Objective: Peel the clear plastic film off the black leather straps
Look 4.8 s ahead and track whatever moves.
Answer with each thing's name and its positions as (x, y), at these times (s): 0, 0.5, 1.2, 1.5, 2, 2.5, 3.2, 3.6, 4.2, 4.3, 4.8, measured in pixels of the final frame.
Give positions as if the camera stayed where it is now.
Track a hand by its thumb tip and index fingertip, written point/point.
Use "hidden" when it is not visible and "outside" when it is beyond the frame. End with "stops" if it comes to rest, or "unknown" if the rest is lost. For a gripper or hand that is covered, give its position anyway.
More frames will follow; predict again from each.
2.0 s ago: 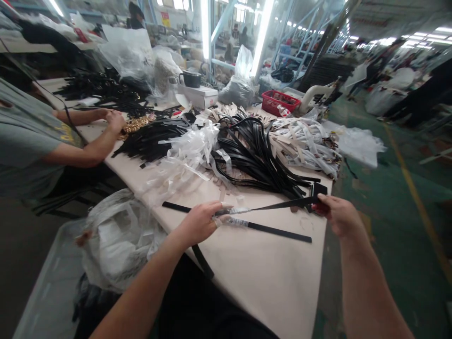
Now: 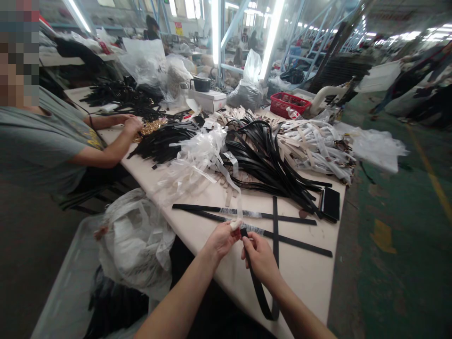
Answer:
black leather strap: (275, 297) (274, 297) (275, 295) (275, 297) (275, 299) (274, 301) (254, 293) (255, 295) (254, 281) (255, 281) (254, 274)
clear plastic sleeve: (233, 188) (234, 190) (232, 192) (232, 193) (232, 195) (236, 193) (221, 193) (213, 201) (215, 208) (217, 210) (228, 209)
left hand: (242, 221)/(239, 225) (244, 219)/(242, 223) (244, 219)/(244, 224) (244, 219)/(245, 224) (245, 220)/(243, 226) (246, 224)/(246, 235) (228, 222)/(231, 228) (225, 230)/(228, 237) (229, 221)/(235, 229) (233, 227)/(239, 236) (243, 234)/(251, 246)
right hand: (244, 236)/(242, 242) (246, 232)/(243, 237) (248, 231)/(245, 236) (247, 232)/(244, 236) (246, 232)/(244, 237) (242, 232)/(242, 244) (237, 252)/(235, 267) (236, 265)/(234, 279) (241, 260)/(238, 272) (243, 256)/(240, 271) (245, 260)/(244, 278)

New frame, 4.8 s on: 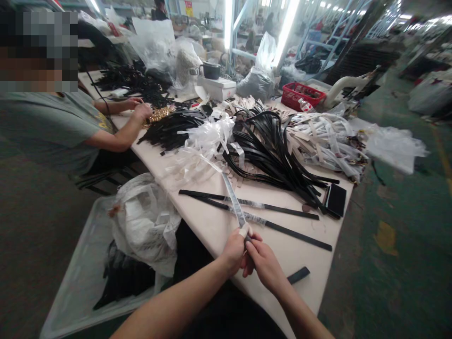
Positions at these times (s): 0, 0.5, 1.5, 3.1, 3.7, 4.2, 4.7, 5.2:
black leather strap: (254, 256) (255, 260) (253, 251) (241, 209) (246, 204) (249, 216) stops
black leather strap: hidden hidden hidden hidden hidden (290, 146) (291, 197) (291, 278)
clear plastic sleeve: (232, 196) (228, 198) (237, 210) (243, 209) (249, 205) (247, 215) stops
clear plastic sleeve: hidden hidden hidden hidden hidden hidden (212, 169) (215, 181)
left hand: (245, 220)/(252, 232) (245, 225)/(250, 232) (248, 229)/(251, 232) (242, 217)/(244, 217) (228, 211)/(236, 201) (217, 184)/(216, 183) (227, 178)/(225, 182) (231, 199)/(233, 206)
right hand: (245, 243)/(244, 260) (253, 254)/(249, 269) (253, 252)/(250, 269) unknown

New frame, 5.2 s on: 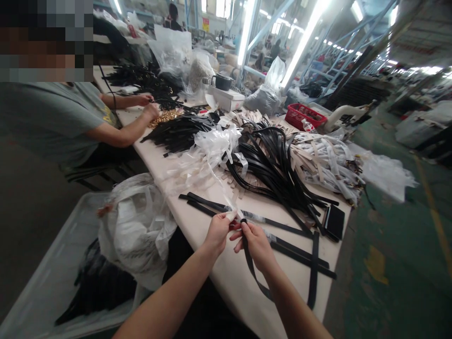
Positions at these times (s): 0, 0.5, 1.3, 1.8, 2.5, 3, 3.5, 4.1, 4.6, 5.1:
black leather strap: (300, 309) (304, 316) (304, 316) (302, 315) (303, 318) (302, 316) (265, 297) (252, 255) (271, 269) (273, 267)
clear plastic sleeve: (223, 191) (227, 204) (223, 202) (220, 195) (220, 197) (218, 196) (226, 200) (219, 205) (225, 212) (220, 217)
left hand: (238, 212)/(239, 220) (236, 217)/(237, 225) (236, 223)/(238, 228) (233, 223)/(241, 222) (236, 225)/(242, 225) (238, 226)/(242, 230) (238, 230)/(241, 237) (233, 222)/(237, 226) (245, 234)/(248, 244) (251, 243)/(252, 253)
right hand: (243, 222)/(237, 230) (239, 227)/(232, 235) (239, 228)/(231, 237) (236, 230)/(229, 240) (235, 231)/(228, 240) (234, 233)/(228, 242) (234, 237)/(228, 244) (241, 248)/(237, 257) (250, 245)/(247, 257) (259, 255)/(259, 267)

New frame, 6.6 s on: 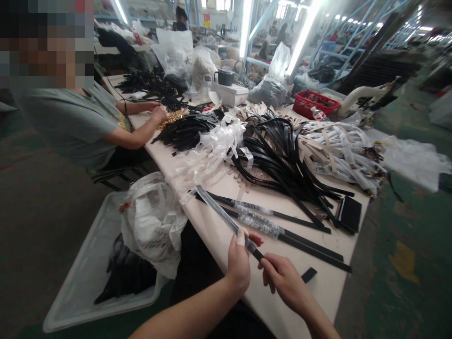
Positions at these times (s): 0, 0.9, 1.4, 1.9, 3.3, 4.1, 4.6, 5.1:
black leather strap: (265, 264) (261, 266) (271, 267) (271, 265) (269, 253) (270, 269) (249, 263) (256, 276)
clear plastic sleeve: (220, 212) (221, 224) (228, 222) (235, 227) (239, 215) (248, 229) (246, 254) (254, 269)
left hand: (243, 234)/(253, 241) (248, 243)/(261, 251) (252, 244)/(267, 249) (272, 259)/(287, 267) (261, 234)/(266, 237) (274, 263)/(280, 276) (225, 185)/(232, 192) (231, 201)/(240, 204)
right hand: (259, 258)/(259, 272) (264, 265)/(264, 280) (274, 271)/(274, 287) (274, 269)/(276, 288) (271, 257)/(269, 270) (245, 216)/(241, 221) (234, 224)/(232, 232) (238, 223)/(234, 233)

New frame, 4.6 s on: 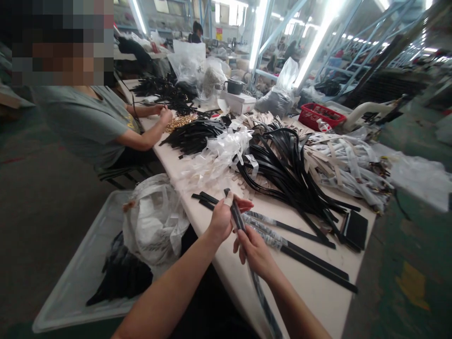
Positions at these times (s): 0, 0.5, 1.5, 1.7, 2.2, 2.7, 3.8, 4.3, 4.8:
black leather strap: (254, 273) (261, 287) (239, 244) (244, 245) (251, 242) (260, 241) (268, 239) stops
clear plastic sleeve: (251, 264) (253, 274) (262, 276) (274, 266) (280, 245) (273, 230) (288, 231) stops
left hand: (232, 191)/(238, 199) (238, 207)/(246, 210) (237, 214)/(239, 216) (235, 210)/(237, 211) (287, 300)/(298, 287) (273, 255)/(280, 256) (226, 199)/(227, 195) (255, 175)/(252, 170) (253, 179)/(252, 180)
right hand: (240, 231)/(237, 239) (243, 230)/(238, 241) (281, 288)/(286, 295) outside (305, 310)/(301, 333) (375, 324)/outside (317, 206)/(315, 203) unknown

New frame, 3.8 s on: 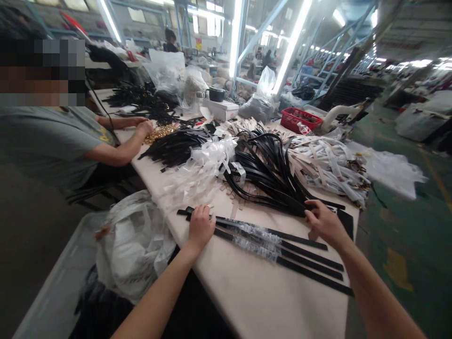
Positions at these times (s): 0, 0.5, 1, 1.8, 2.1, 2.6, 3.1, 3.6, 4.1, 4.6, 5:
black leather strap: (275, 201) hidden hidden (266, 309) (267, 312) (269, 313) (256, 286) (254, 298) (257, 307) (258, 313) (261, 314)
clear plastic sleeve: hidden (230, 171) (235, 176) (234, 192) (229, 193) (237, 197) (232, 231) (224, 231) (230, 229) (237, 233) (240, 243)
left hand: (214, 215)/(216, 210) (243, 185)/(239, 181) (241, 190)/(240, 191) (246, 216)/(244, 215) (242, 211)/(241, 213) (250, 229)/(249, 232) (244, 256)/(244, 260) (244, 260)/(243, 263) (243, 261)/(253, 271) (253, 282)/(260, 288) (256, 291)/(265, 302)

